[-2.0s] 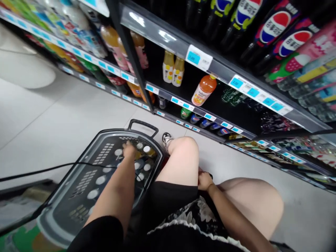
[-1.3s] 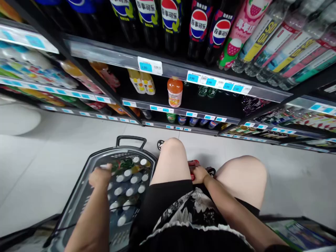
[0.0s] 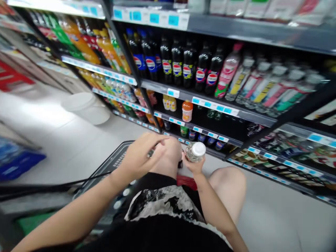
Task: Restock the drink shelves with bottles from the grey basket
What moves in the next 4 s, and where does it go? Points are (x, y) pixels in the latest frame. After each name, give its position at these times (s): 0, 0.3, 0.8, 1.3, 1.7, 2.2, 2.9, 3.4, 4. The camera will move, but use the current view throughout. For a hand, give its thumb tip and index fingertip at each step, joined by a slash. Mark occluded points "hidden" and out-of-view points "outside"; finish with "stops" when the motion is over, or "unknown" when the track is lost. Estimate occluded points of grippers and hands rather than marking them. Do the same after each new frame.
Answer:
clear bottle with green label and white cap: (194, 152) (209, 148) (228, 133) (217, 131) (214, 127) (214, 127) (216, 129) (216, 129) (212, 134)
left hand: (166, 148)/(170, 139) (176, 139)/(180, 134) (231, 112)/(238, 124) (219, 114)/(223, 122) (215, 112)/(221, 120) (215, 112)/(221, 119) (217, 114)/(223, 121) (218, 113)/(222, 120) (220, 130)/(216, 130)
right hand: (185, 154)/(192, 147) (197, 148)/(201, 147) (220, 133)/(227, 130) (216, 134)/(218, 128) (212, 133)/(216, 126) (215, 132)/(216, 127) (219, 132)/(218, 128) (219, 132)/(218, 129) (206, 140)/(213, 136)

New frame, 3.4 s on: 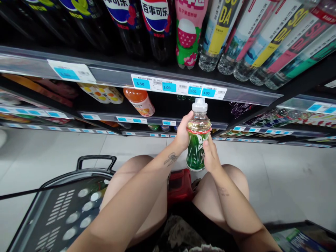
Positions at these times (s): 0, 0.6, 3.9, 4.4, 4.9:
left hand: (196, 109)/(206, 119) (203, 129)/(196, 129) unknown
right hand: (204, 140)/(199, 129) (186, 146)/(194, 136) (176, 146)/(175, 131) (174, 146)/(174, 132) (175, 147)/(175, 135)

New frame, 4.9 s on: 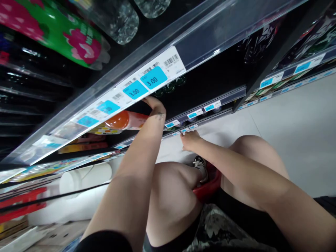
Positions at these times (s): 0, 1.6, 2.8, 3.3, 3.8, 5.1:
clear bottle with green label and white cap: hidden (155, 190) (147, 202) (101, 238) outside (207, 193)
left hand: (158, 91)/(154, 89) (155, 192)/(150, 193) (143, 204)/(137, 204) (94, 251)/(78, 251) unknown

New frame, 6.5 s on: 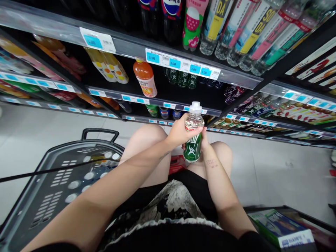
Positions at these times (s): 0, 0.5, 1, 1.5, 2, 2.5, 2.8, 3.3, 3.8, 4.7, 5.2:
clear bottle with green label and white cap: (193, 134) (193, 134) (192, 134) (192, 133) (193, 134) (193, 134) (192, 134) (192, 134) (192, 134) (193, 92) (184, 83)
left hand: (201, 129)/(195, 119) (200, 129)/(195, 120) (199, 128)/(193, 120) (199, 128)/(192, 120) (199, 128)/(193, 120) (198, 129)/(193, 120) (198, 129)/(193, 120) (198, 129)/(193, 120) (198, 129)/(193, 120) (195, 101)/(195, 85) (190, 86)/(184, 76)
right hand: (205, 126)/(183, 138) (204, 124)/(184, 140) (202, 123)/(183, 140) (203, 123)/(183, 140) (202, 123)/(184, 140) (202, 124)/(184, 140) (202, 124)/(183, 140) (202, 123)/(184, 140) (202, 124)/(183, 140) (166, 135)/(166, 135) (167, 132)/(168, 133)

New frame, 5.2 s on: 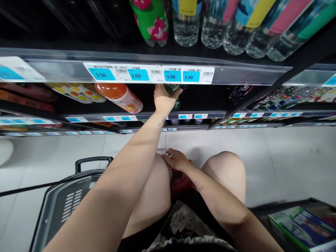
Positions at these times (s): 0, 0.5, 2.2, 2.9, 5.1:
clear bottle with green label and white cap: (172, 88) hidden hidden hidden (130, 90)
right hand: (162, 155)/(165, 153) (162, 154)/(163, 153) (166, 154)/(166, 154) (167, 160)/(169, 154) (188, 172)/(188, 171)

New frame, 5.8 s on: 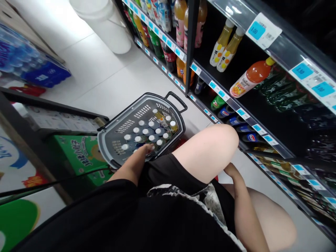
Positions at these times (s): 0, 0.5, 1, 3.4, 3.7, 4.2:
clear bottle with green label and white cap: hidden hidden (139, 124) (289, 168) (287, 167) (284, 166)
right hand: (222, 163)/(220, 161) (221, 161)/(220, 158) (226, 158)/(227, 151) (287, 186)/(275, 156) (284, 184)/(272, 156) (279, 183)/(265, 167)

